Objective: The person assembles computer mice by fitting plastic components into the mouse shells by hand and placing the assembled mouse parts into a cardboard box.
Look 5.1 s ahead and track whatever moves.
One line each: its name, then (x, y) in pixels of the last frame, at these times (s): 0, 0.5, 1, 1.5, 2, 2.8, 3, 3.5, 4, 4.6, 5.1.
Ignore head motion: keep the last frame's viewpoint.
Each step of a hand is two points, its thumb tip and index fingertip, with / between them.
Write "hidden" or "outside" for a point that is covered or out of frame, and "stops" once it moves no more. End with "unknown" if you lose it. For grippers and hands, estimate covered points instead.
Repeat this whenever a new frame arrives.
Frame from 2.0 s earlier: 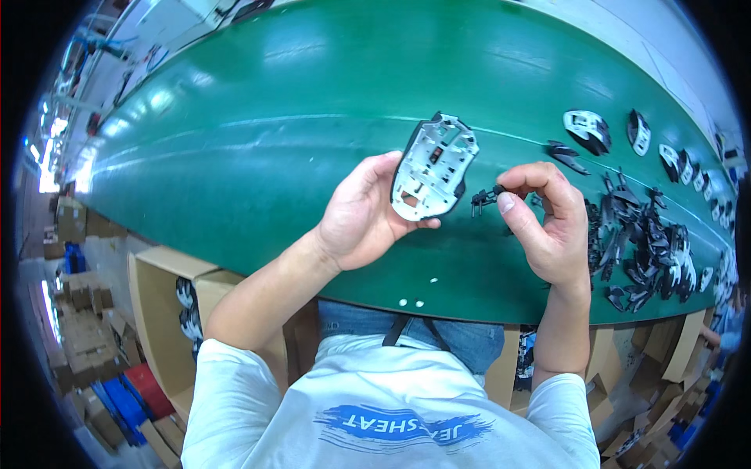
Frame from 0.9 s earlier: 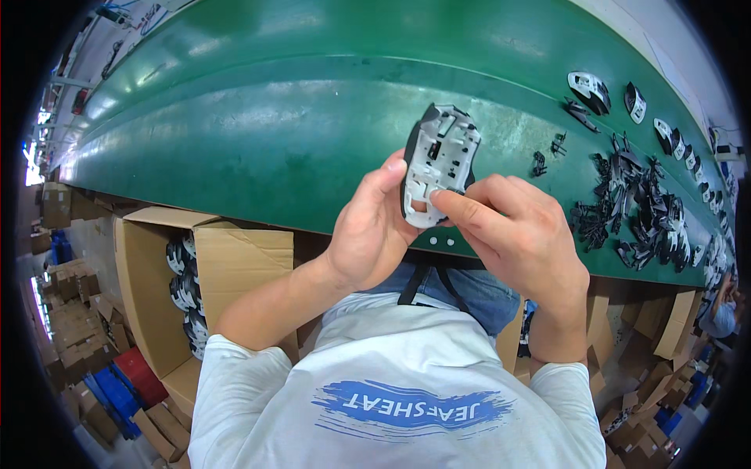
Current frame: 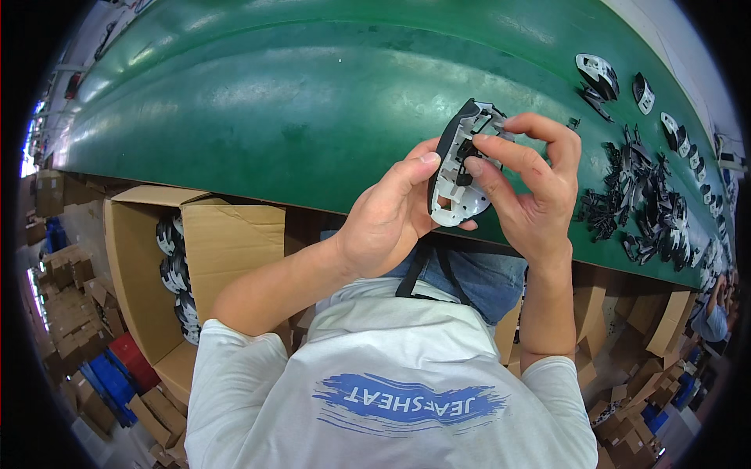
black and grey mouse shell: (467, 162) (463, 178) (460, 193) (464, 201) (457, 195) (505, 211) (531, 224) (474, 185) (480, 176) (477, 177) (481, 187)
small black plastic insert: (467, 162) (464, 174) (460, 188) (461, 199) (454, 193) (462, 190) (464, 188) (471, 185) (474, 177) (471, 179) (474, 184)
left hand: (424, 146)/(469, 137) (454, 203)/(461, 150) (446, 206)/(456, 171) (441, 209)/(455, 174) (432, 208)/(444, 161) (476, 240)/(478, 182) (500, 249)/(507, 187) (439, 214)/(443, 139) (455, 197)/(449, 153) (463, 202)/(448, 164) (469, 225)/(469, 165)
right hand: (473, 166)/(483, 146) (482, 194)/(492, 163) (474, 199)/(490, 177) (478, 193)/(503, 161) (466, 226)/(483, 154) (503, 231)/(523, 165) (524, 241)/(547, 170) (481, 220)/(523, 127) (474, 196)/(524, 131) (478, 191)/(512, 124) (486, 202)/(502, 122)

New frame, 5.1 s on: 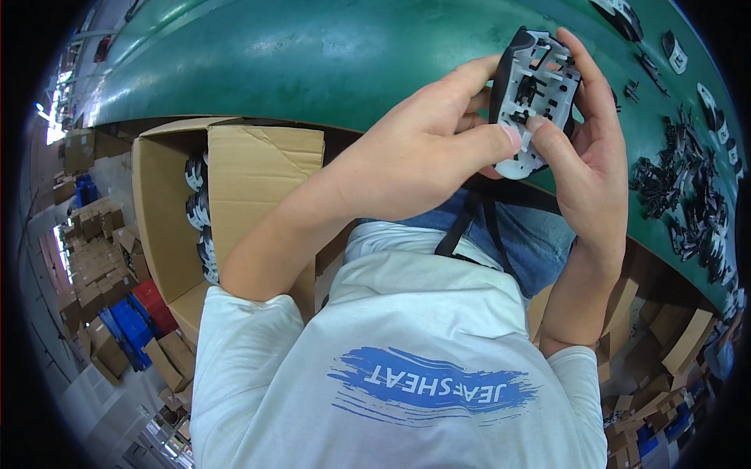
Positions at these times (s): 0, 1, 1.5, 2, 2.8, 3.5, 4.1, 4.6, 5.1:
black and grey mouse shell: (534, 101) (145, 181) (194, 167) hidden hidden hidden hidden hidden hidden
black and grey mouse shell: (618, 16) (618, 16) (618, 16) (618, 16) outside (512, 61) (512, 116) (510, 116) (514, 126)
small black plastic insert: hidden hidden hidden hidden hidden (553, 93) (513, 123) (517, 110) (512, 118)
left hand: (520, 134)/(520, 79) (161, 183)/(146, 171) (201, 154)/(175, 161) (201, 151)/(184, 157) outside outside/(537, 29) (503, 44)/(544, 96) (507, 122)/(529, 84) (503, 143)/(519, 84)
right hand: (539, 121)/(557, 37) (544, 137)/(540, 67) (637, 103)/(639, 80) (628, 109)/(631, 90) (588, 109)/(599, 101) (566, 105)/(576, 76) (548, 127)/(534, 108) (554, 136)/(548, 105) (536, 123)/(553, 83)

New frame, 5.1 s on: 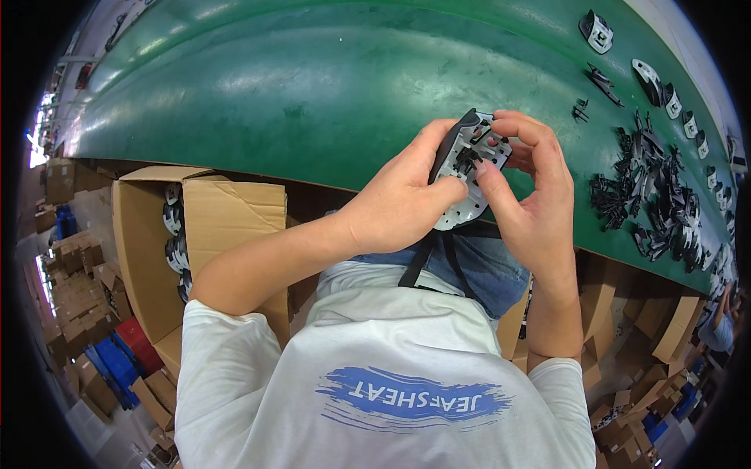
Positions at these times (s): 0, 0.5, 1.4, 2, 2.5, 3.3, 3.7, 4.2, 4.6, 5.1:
black and grey mouse shell: (468, 169) (465, 161) (457, 162) (486, 161) (168, 176) (198, 226) hidden hidden hidden hidden
black and grey mouse shell: (596, 32) (596, 32) (596, 32) (596, 32) (596, 32) (596, 32) (596, 32) (617, 20) (601, 4) (478, 32)
small black plastic insert: (466, 162) (460, 157) (453, 159) (482, 147) (168, 175) hidden hidden hidden hidden hidden
small black plastic insert: (581, 110) (581, 110) (581, 110) (581, 110) (581, 110) (581, 110) (579, 93) (579, 102) (576, 103) (567, 95)
left hand: (457, 188)/(471, 130) (449, 183)/(460, 118) (439, 174)/(448, 126) (469, 162)/(477, 117) (141, 202)/(153, 160) (207, 216)/(185, 220) (161, 80)/(134, 67) (625, 5)/outside (610, 24)/outside (491, 62)/(480, 2)
right hand: (485, 165)/(499, 127) (481, 165)/(493, 128) (463, 181)/(479, 128) (488, 176)/(502, 112) (604, 115)/(619, 92) (593, 116)/(596, 111) (598, 104)/(598, 100) (599, 108)/(597, 98) (602, 112)/(600, 104) (588, 104)/(586, 98)

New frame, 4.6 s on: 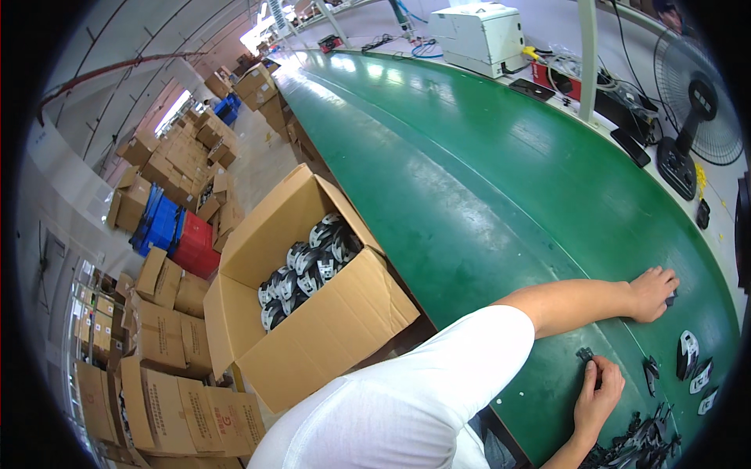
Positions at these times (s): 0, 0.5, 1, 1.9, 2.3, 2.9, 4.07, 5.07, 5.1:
black and grey mouse shell: (665, 293) (569, 285) (555, 325) (538, 318) (554, 342) (565, 328) (521, 313) (533, 317) (533, 322)
small black plastic insert: (586, 355) (557, 353) (545, 340) (558, 315) hidden hidden (534, 303) (551, 316) (552, 316)
left hand: (660, 312)/(673, 281) (554, 307)/(575, 271) (540, 308)/(563, 309) (542, 303)/(561, 301) (540, 337)/(561, 324) (540, 352)/(555, 332) (520, 314)/(536, 293) (528, 322)/(550, 295) (531, 324)/(554, 295)
right hand: (594, 367)/(597, 362) (584, 357)/(586, 353) (571, 343)/(572, 342) (554, 325)/(560, 321) (553, 348)/(557, 340) (536, 352)/(547, 342) (537, 315)/(545, 306) (547, 315)/(554, 308) (551, 317)/(557, 310)

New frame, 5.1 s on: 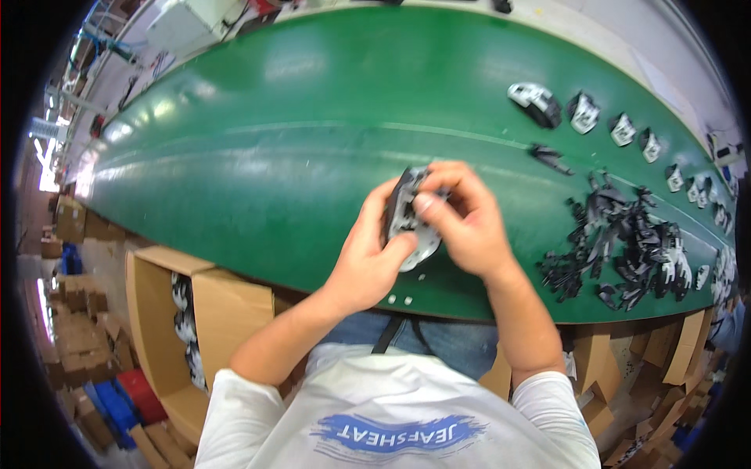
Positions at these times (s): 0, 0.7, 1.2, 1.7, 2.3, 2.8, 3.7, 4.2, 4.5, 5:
black and grey mouse shell: (414, 218) (402, 218) (392, 218) (395, 218) (392, 207) (389, 220) (403, 232) (396, 237) (399, 238) (398, 221)
small black plastic insert: (411, 211) (397, 217) (390, 217) (392, 217) (391, 206) (387, 220) (400, 232) (393, 235) (395, 235) hidden
left hand: (403, 234)/(401, 180) (387, 239)/(384, 187) (380, 228)/(376, 191) (384, 225)/(378, 188) (381, 219)/(379, 179) (380, 230)/(373, 192) (388, 237)/(392, 198) (370, 234)/(380, 201) (369, 238)/(380, 202) (385, 235)/(381, 187)
right hand: (418, 205)/(419, 191) (410, 229)/(410, 172) (396, 228)/(401, 175) (397, 227)/(397, 182) (395, 234)/(405, 158) (394, 233)/(395, 172) (409, 241)/(404, 170) (416, 242)/(404, 172) (417, 246)/(402, 174) (401, 219)/(403, 157)

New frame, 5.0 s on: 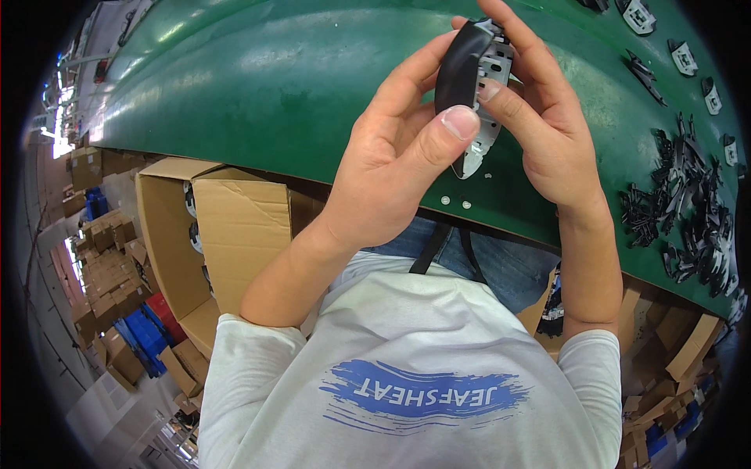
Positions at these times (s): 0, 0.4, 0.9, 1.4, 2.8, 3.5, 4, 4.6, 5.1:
black and grey mouse shell: (473, 96) (459, 91) (447, 92) (450, 111) (477, 135) (287, 140) (204, 208) hidden hidden
left hand: (457, 110)/(447, 40) (449, 104)/(435, 37) (452, 120)/(413, 37) (464, 175)/(414, 51) (497, 207)/(425, 59) (321, 195)/(257, 101) (214, 211)/(187, 214) (141, 166)/(131, 160) outside
right hand: (478, 94)/(481, 9) (490, 86)/(497, 57) (470, 88)/(466, 71) (496, 143)/(470, 108) (485, 142)/(511, 91) (511, 128)/(499, 101) (505, 128)/(497, 108) (501, 147)/(497, 131) (528, 139)/(524, 125)

